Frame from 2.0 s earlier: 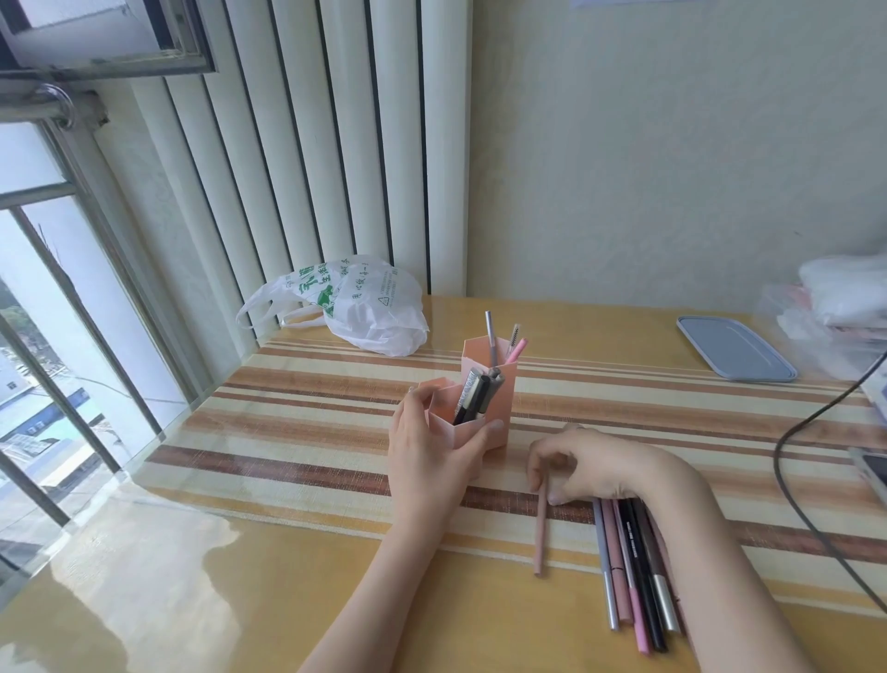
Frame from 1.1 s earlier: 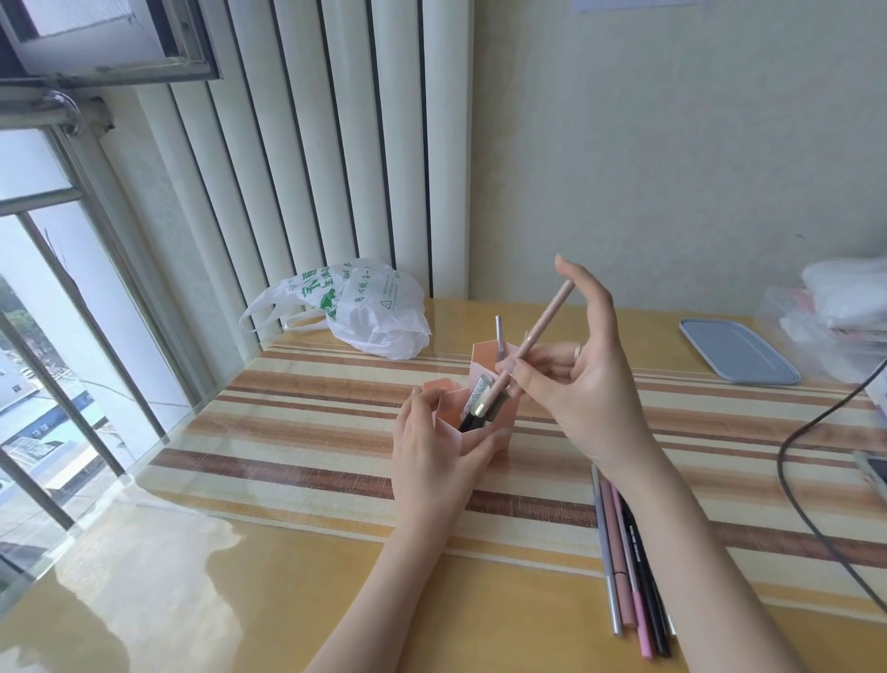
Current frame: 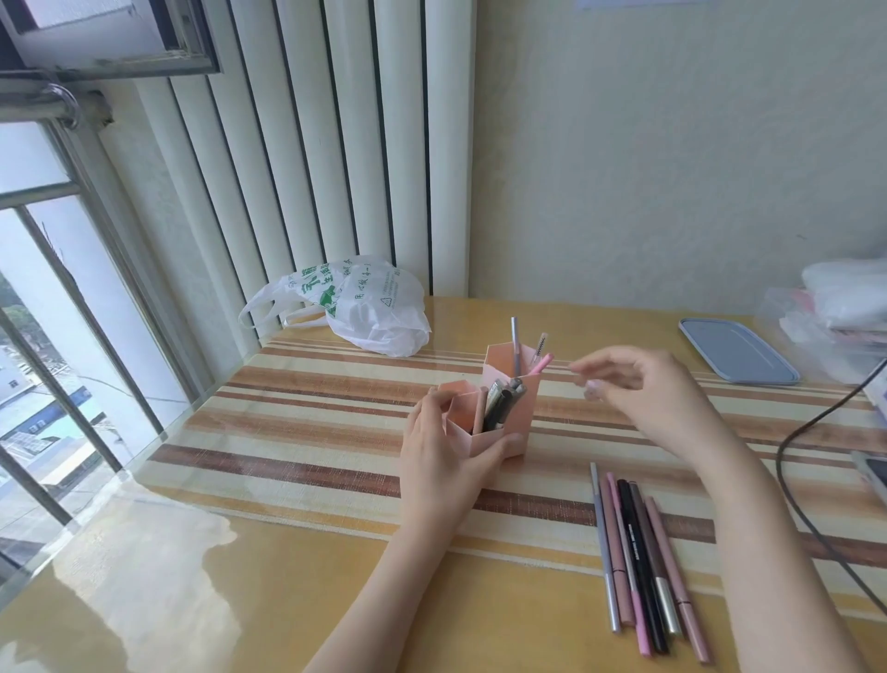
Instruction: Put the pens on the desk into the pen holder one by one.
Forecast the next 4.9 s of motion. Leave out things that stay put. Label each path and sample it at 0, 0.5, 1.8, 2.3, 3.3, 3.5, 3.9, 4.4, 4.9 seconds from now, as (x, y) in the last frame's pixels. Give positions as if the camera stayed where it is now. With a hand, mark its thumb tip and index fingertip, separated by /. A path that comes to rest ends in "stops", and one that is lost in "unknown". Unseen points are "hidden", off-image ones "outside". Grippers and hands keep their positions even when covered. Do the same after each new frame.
slim silver-lavender pen: (604, 548) (575, 528) (581, 337) (532, 356) stops
dusty pink pen: (615, 550) (615, 550) (615, 550) (615, 550) (568, 542) (558, 534) (545, 519) (527, 505) (533, 355)
left hand: (522, 440)/(478, 387) (516, 437)/(466, 410) (506, 435)/(469, 394) (501, 436)/(468, 400) (514, 436)/(468, 411) (519, 436)/(468, 411) (517, 435)/(470, 405) (518, 435)/(473, 404) (513, 435)/(464, 408)
right hand: (582, 385)/(569, 374) (572, 445)/(595, 462) (617, 298)/(650, 289) (577, 329)/(564, 323) (564, 505)/(547, 483) (543, 493)/(529, 475) (554, 519)/(537, 494) (524, 505)/(526, 501) (534, 347)/(543, 271)

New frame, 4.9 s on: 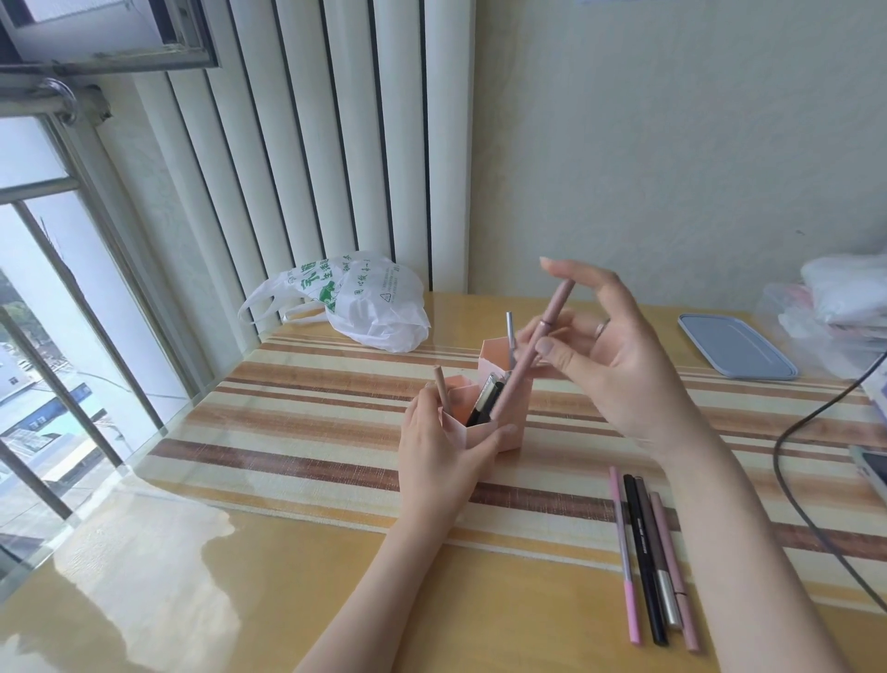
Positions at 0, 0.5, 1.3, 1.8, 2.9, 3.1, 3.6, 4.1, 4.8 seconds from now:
pink pen holder: (491, 412) (485, 423) (502, 416) (505, 416) (503, 419) (503, 418) (504, 419) (520, 429) (520, 430)
dusty pink pen: (532, 348) (475, 396) (487, 407) stops
bright pink and silver pen: (624, 554) (624, 554) (624, 556) (631, 540) (643, 306) (584, 330) (544, 352) (557, 357) (557, 357)
black pen: (644, 558) (644, 558) (644, 558) (644, 558) (644, 558) (644, 558) (644, 558) (662, 564) (580, 431)
left hand: (512, 429)/(464, 402) (514, 429)/(462, 400) (519, 433)/(469, 399) (522, 434)/(468, 393) (521, 434)/(469, 393) (523, 435)/(471, 393) (526, 437)/(475, 392) (537, 444)/(486, 402) (538, 444)/(485, 401)
right hand: (533, 341)/(542, 265) (492, 367)/(467, 347) (615, 471)/(611, 462) (592, 455)/(581, 442) (740, 263)/(748, 267) (641, 287)/(643, 292) (560, 348)/(550, 346) (615, 505)/(611, 468) (597, 369)/(577, 358)

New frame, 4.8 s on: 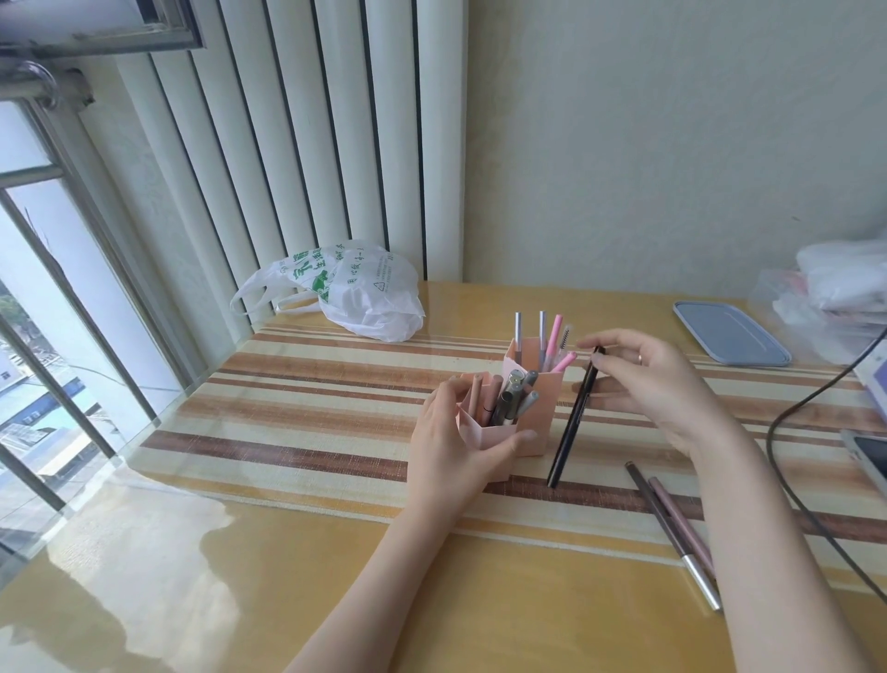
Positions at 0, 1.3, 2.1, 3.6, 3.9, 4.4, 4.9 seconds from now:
black pen: (575, 418) (535, 353) (525, 343) stops
brown pen with silver cap: (672, 536) (672, 536) (672, 536) (565, 349) (555, 327) (527, 357) (494, 390)
left hand: (534, 431)/(480, 390) (532, 432)/(482, 389) (531, 432)/(481, 391) (482, 385)/(488, 400) (476, 389)/(477, 405) (484, 394)/(493, 398) (509, 408)/(490, 404)
right hand: (592, 357)/(572, 345) (555, 321)/(535, 327) (607, 323)/(578, 314) (593, 282)/(612, 284) (598, 268)/(620, 272) (546, 304)/(563, 305) (503, 350)/(507, 368)

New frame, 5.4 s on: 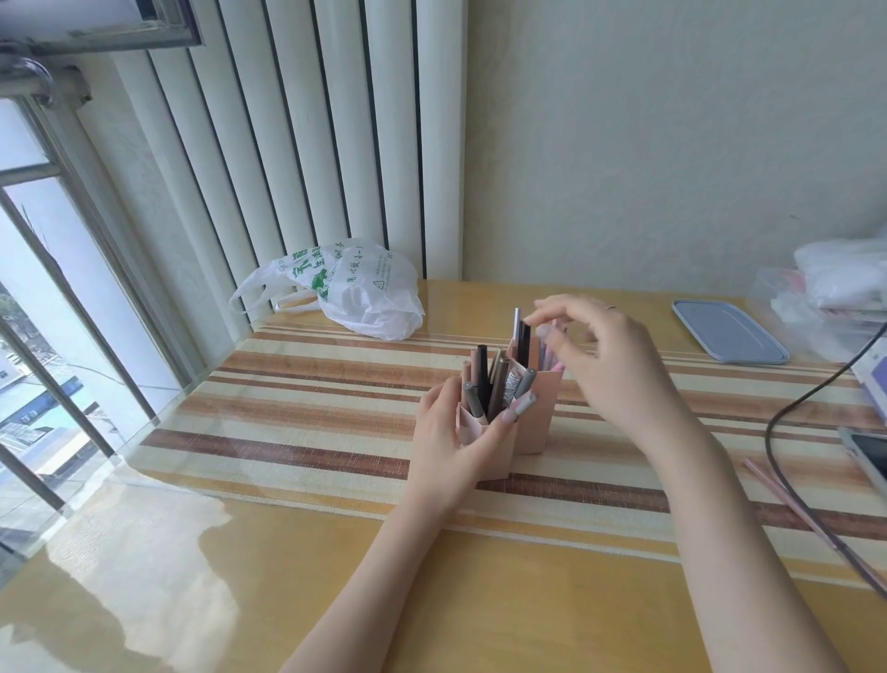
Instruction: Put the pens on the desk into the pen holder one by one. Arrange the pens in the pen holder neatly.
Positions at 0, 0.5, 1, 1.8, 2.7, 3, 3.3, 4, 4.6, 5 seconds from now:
pink pen holder: (516, 422) (515, 423) (580, 451) (611, 462) (602, 461) (564, 440) (564, 438) (559, 436) (551, 426) (543, 425)
mauve pen: (812, 525) (812, 525) (857, 560) hidden (715, 437) (681, 472) (643, 431) (614, 355) (526, 391) (526, 391)
left hand: (520, 404)/(495, 392) (530, 423)/(493, 395) (592, 489)/(546, 404) (608, 516)/(552, 384) (590, 509)/(554, 419) (563, 478)/(513, 405) (570, 479)/(512, 408) (574, 475)/(517, 401) (546, 466)/(505, 387) (544, 463)/(497, 385)
right hand: (538, 327)/(524, 324) (688, 431)/(686, 415) (747, 485)/(743, 468) (730, 461)/(721, 449) (699, 414)/(712, 408) (660, 468)/(655, 433) (635, 430)/(628, 408) (618, 342)/(654, 296) (584, 353)/(562, 359) (571, 370)/(555, 373)

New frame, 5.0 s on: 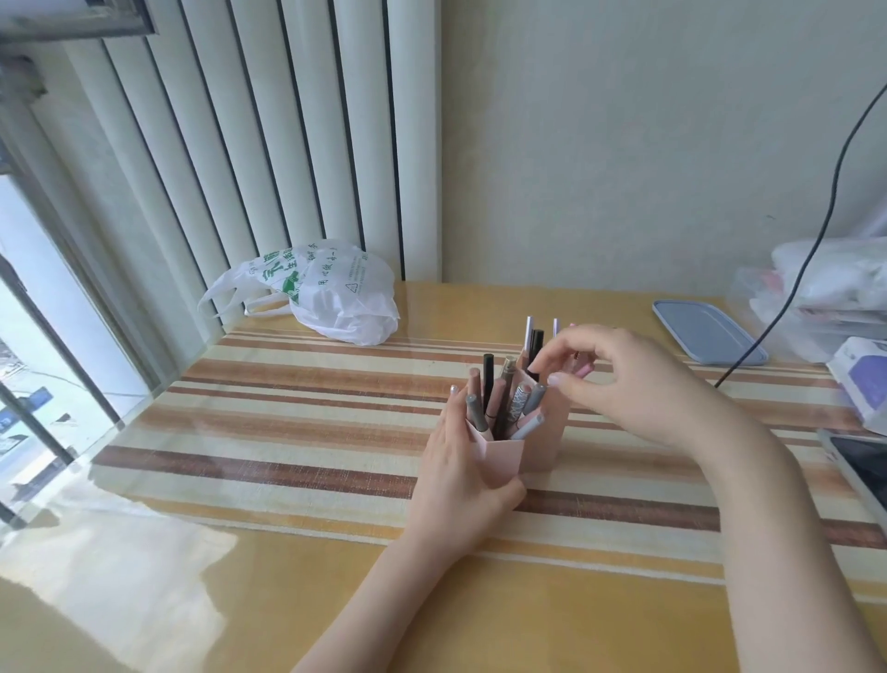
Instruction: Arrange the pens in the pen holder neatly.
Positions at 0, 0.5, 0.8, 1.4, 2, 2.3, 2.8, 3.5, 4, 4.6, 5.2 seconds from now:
silver-gray pen: (528, 426) (528, 426) (528, 426) (528, 426) (528, 426) (528, 426) (528, 426) (528, 426) (523, 422) (529, 337) (522, 338)
left hand: (520, 475)/(471, 393) (516, 476)/(467, 407) (520, 474)/(474, 396) (518, 473)/(473, 404) (523, 474)/(477, 389) (532, 457)/(476, 377) (520, 437)/(489, 380) (501, 427)/(483, 386) (480, 419)/(476, 405) (484, 417)/(456, 380) (462, 405)/(457, 382)
right hand: (546, 378)/(528, 382) (538, 383)/(512, 380) (507, 370)/(492, 361) (504, 387)/(489, 357) (494, 363)/(486, 372) (520, 354)/(498, 356) (541, 381)/(521, 379) (531, 370)/(515, 375) (510, 430)/(507, 426) (601, 275)/(577, 274) (586, 272)/(599, 270)

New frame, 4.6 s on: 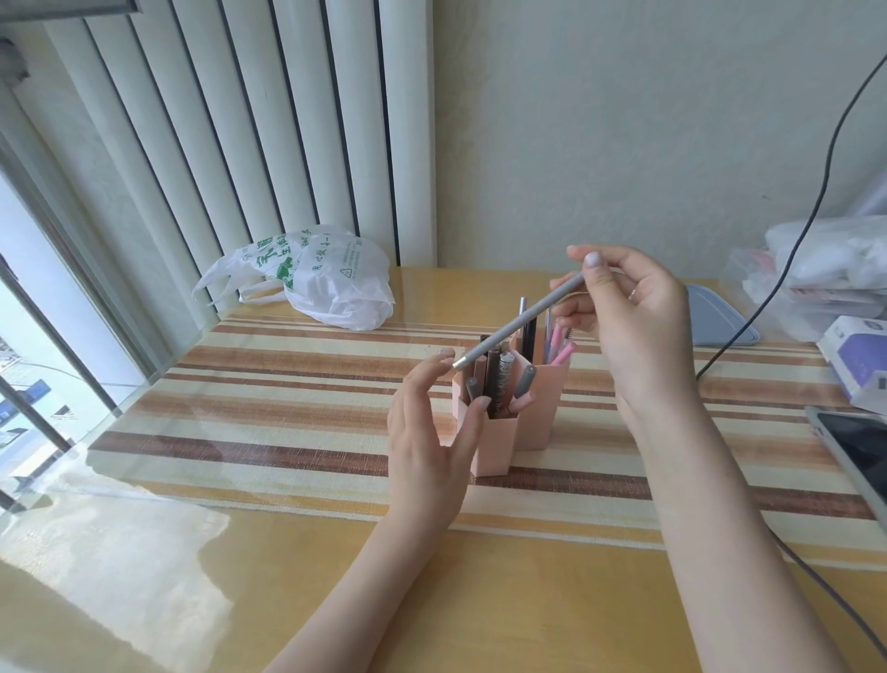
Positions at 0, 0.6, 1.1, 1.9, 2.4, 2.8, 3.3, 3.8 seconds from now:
silver-gray pen: (523, 318) (514, 318) (518, 367) (519, 396) stops
white pen with gray cap: (525, 380) (525, 380) (525, 380) (525, 380) (525, 375) (535, 332) (527, 343) (509, 374)
left hand: (478, 397)/(450, 360) (456, 385)/(451, 362) (472, 393)/(465, 382) (467, 393)/(465, 376) (465, 391)/(462, 373) (464, 393)/(450, 365) (463, 392)/(450, 364) (464, 391)/(460, 364)
right hand: (592, 254)/(569, 253) (577, 251)/(590, 248) (522, 312)/(552, 313) (530, 339)/(510, 342) (529, 369)/(510, 365) (573, 266)/(561, 265) (547, 289)/(545, 281) (508, 353)/(502, 349)

